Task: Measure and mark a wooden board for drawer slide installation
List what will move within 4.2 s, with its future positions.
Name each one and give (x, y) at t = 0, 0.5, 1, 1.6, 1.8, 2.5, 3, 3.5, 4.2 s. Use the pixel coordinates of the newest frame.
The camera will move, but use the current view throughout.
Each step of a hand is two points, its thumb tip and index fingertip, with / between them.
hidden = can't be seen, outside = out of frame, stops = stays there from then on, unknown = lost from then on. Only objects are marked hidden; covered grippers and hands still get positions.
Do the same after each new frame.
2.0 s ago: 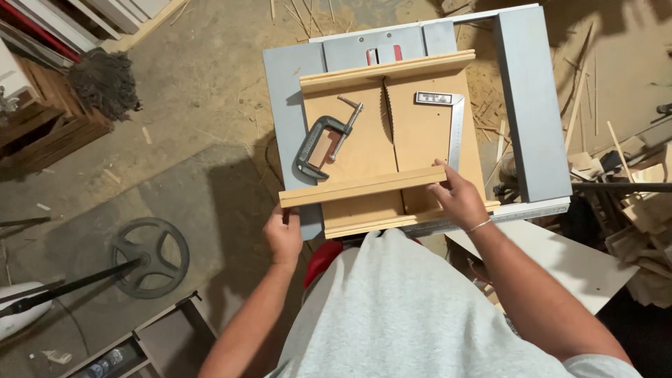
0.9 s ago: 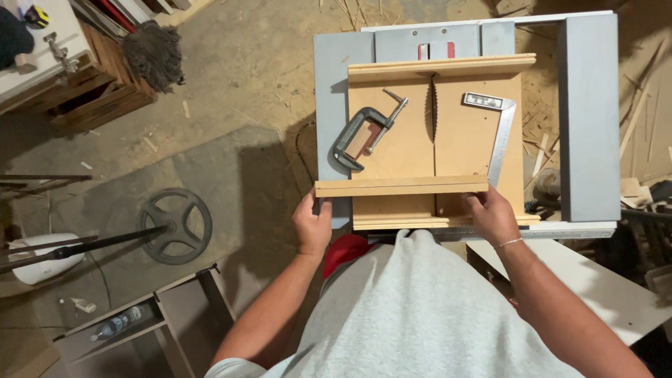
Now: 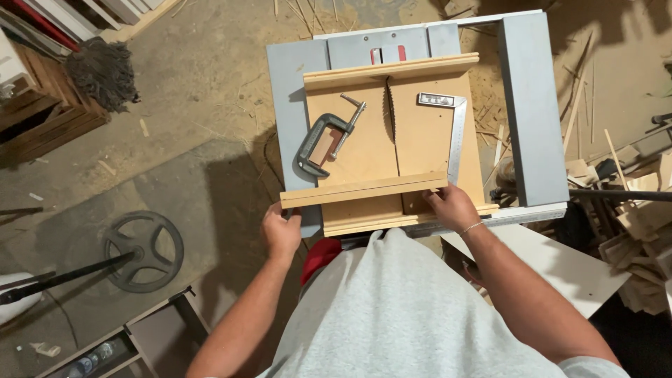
left hand: (298, 209)/(289, 204) (298, 209)/(288, 202) (299, 208)/(288, 198) (302, 213)/(283, 188) (296, 213)/(285, 187) (300, 208)/(277, 185) (312, 222)/(283, 195) (312, 213)/(280, 183) (293, 214)/(289, 191)
right hand: (427, 196)/(431, 190) (425, 196)/(431, 191) (424, 197)/(431, 190) (430, 199)/(438, 161) (426, 201)/(436, 152) (369, 203)/(372, 183) (372, 201)/(370, 179) (371, 202)/(369, 180) (447, 192)/(445, 158)

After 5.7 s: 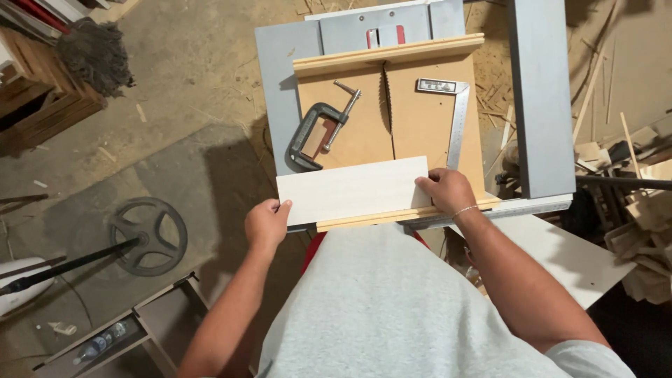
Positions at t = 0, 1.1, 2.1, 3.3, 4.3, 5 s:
metal C-clamp: (308, 124) (309, 126) (313, 121) (307, 114) (351, 175) (402, 154)
small tan wood block: (314, 140) (314, 140) (314, 140) (309, 132) (354, 186) (361, 184)
reddish-brown strip: (327, 134) hidden hidden (319, 134) (354, 198) (345, 199)
left hand: (291, 204)/(283, 204) (313, 148)/(293, 135) (327, 140)/(302, 116) (310, 135)/(308, 132) (345, 191)/(347, 174) (348, 194)/(335, 180)
right hand: (417, 180)/(426, 177) (444, 175)/(467, 162) (461, 140)/(474, 127) (446, 173)/(449, 165) (369, 198)/(384, 187) (417, 182)/(427, 178)

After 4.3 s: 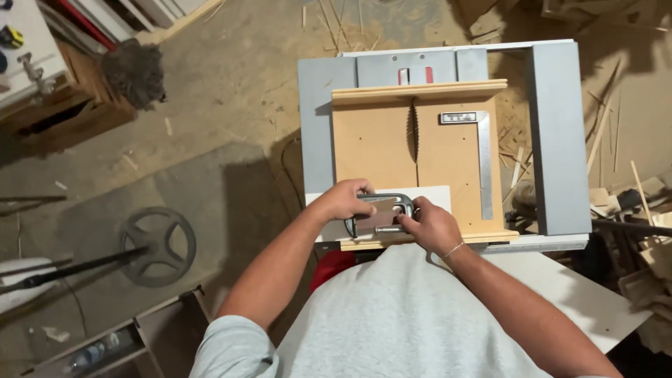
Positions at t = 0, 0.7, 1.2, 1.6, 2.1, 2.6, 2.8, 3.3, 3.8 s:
metal C-clamp: (380, 197) (430, 181) (588, 184) stops
small tan wood block: (380, 208) (389, 206) (392, 206) (392, 206) (392, 206) (387, 205) (378, 209) (381, 221) (385, 224)
reddish-brown strip: (378, 220) (369, 220) (363, 220) stops
left hand: (374, 212)/(375, 196) (379, 213)/(367, 200) (340, 209)/(327, 194) (315, 210)/(300, 204) (312, 216)/(308, 213) (332, 211)/(308, 191) (321, 211)/(308, 203) (315, 232)/(311, 230) (311, 216)/(306, 233)
right hand: (398, 219)/(411, 210) (445, 208)/(453, 205) (578, 203)/(575, 214) (574, 199)/(574, 215) (583, 202)/(593, 218) (400, 225)/(399, 203) (389, 221)/(387, 209) (388, 223)/(389, 203) (441, 214)/(451, 219)

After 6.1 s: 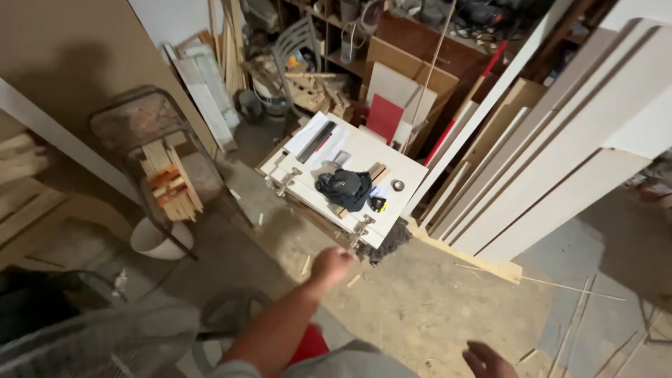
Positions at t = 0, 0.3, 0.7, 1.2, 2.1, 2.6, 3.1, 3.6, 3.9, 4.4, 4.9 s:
metal drawer slide: (313, 141) (313, 141) (313, 141) (323, 139) (303, 172) (275, 171) (276, 174) (277, 169) (277, 170) (299, 172) (343, 184)
red pencil: (323, 142) (323, 142) (323, 142) (323, 142) (323, 142) (323, 142) (324, 143) (343, 144) (355, 145) hidden hidden
black and yellow tape measure: (377, 204) (377, 204) (377, 204) (377, 204) (377, 204) (377, 204) (377, 204) (377, 204) (377, 204) (375, 205) (390, 264)
left hand: (353, 254)/(348, 263) (323, 177)/(316, 183) (319, 147)/(309, 143) (321, 141)/(316, 141) (307, 164)/(300, 166) (280, 164)/(279, 166) (280, 167)/(276, 171) (281, 162)/(279, 164) (280, 163)/(277, 168) (302, 163)/(299, 168) (346, 168)/(352, 187)
right hand: (462, 350)/(468, 343) (423, 274)/(428, 271) (390, 233)/(395, 235) (388, 206)/(391, 213) (334, 152)/(336, 145) (329, 143)/(323, 138) (328, 145)/(323, 141) (323, 145)/(321, 144) (361, 143)/(359, 143) (367, 197)/(379, 197) (386, 250)/(393, 259)

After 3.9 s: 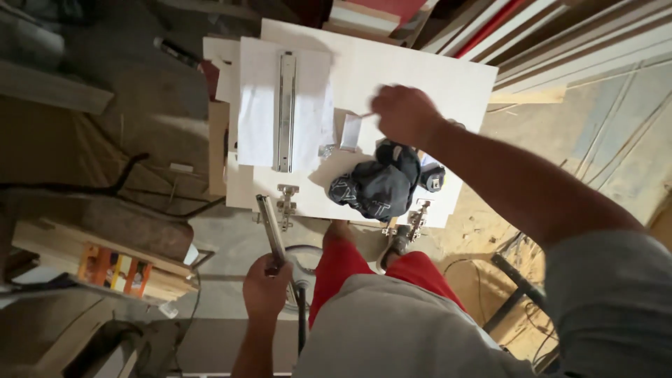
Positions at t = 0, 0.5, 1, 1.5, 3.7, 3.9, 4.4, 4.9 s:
metal drawer slide: (275, 242) (313, 227) (431, 269) (542, 301) outside outside outside outside
red pencil: (370, 113) hidden hidden hidden hidden outside outside hidden
black and yellow tape measure: (433, 178) (427, 182) (482, 273) outside hidden outside outside outside
left hand: (288, 264)/(283, 261) (328, 256)/(316, 243) (445, 302)/(448, 293) (540, 337)/(537, 322) outside outside outside outside
right hand: (387, 119)/(381, 116) (419, 189)/(435, 179) (487, 285)/(488, 271) outside unknown

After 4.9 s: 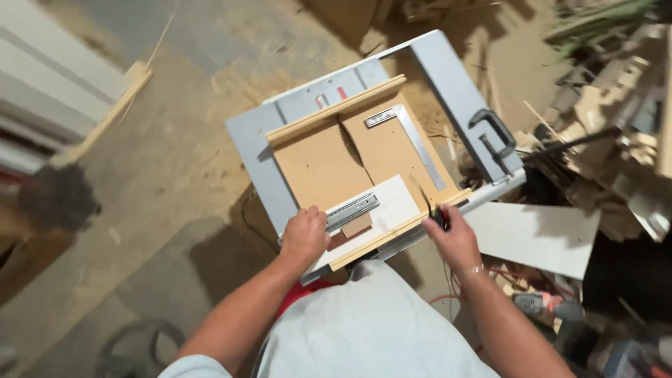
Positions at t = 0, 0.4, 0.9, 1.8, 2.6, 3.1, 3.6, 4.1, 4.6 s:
black and yellow tape measure: (440, 218) (406, 158) stops
left hand: (325, 239)/(320, 229) (327, 240)/(322, 230) (274, 252)/(268, 248) (283, 252)/(282, 247) (280, 254)/(283, 249) (278, 255)/(281, 249) (285, 253)/(285, 247) stops
right hand: (422, 225)/(437, 213) (402, 162)/(411, 148) (398, 188)/(406, 173) (389, 215)/(381, 201) (391, 216)/(384, 203) stops

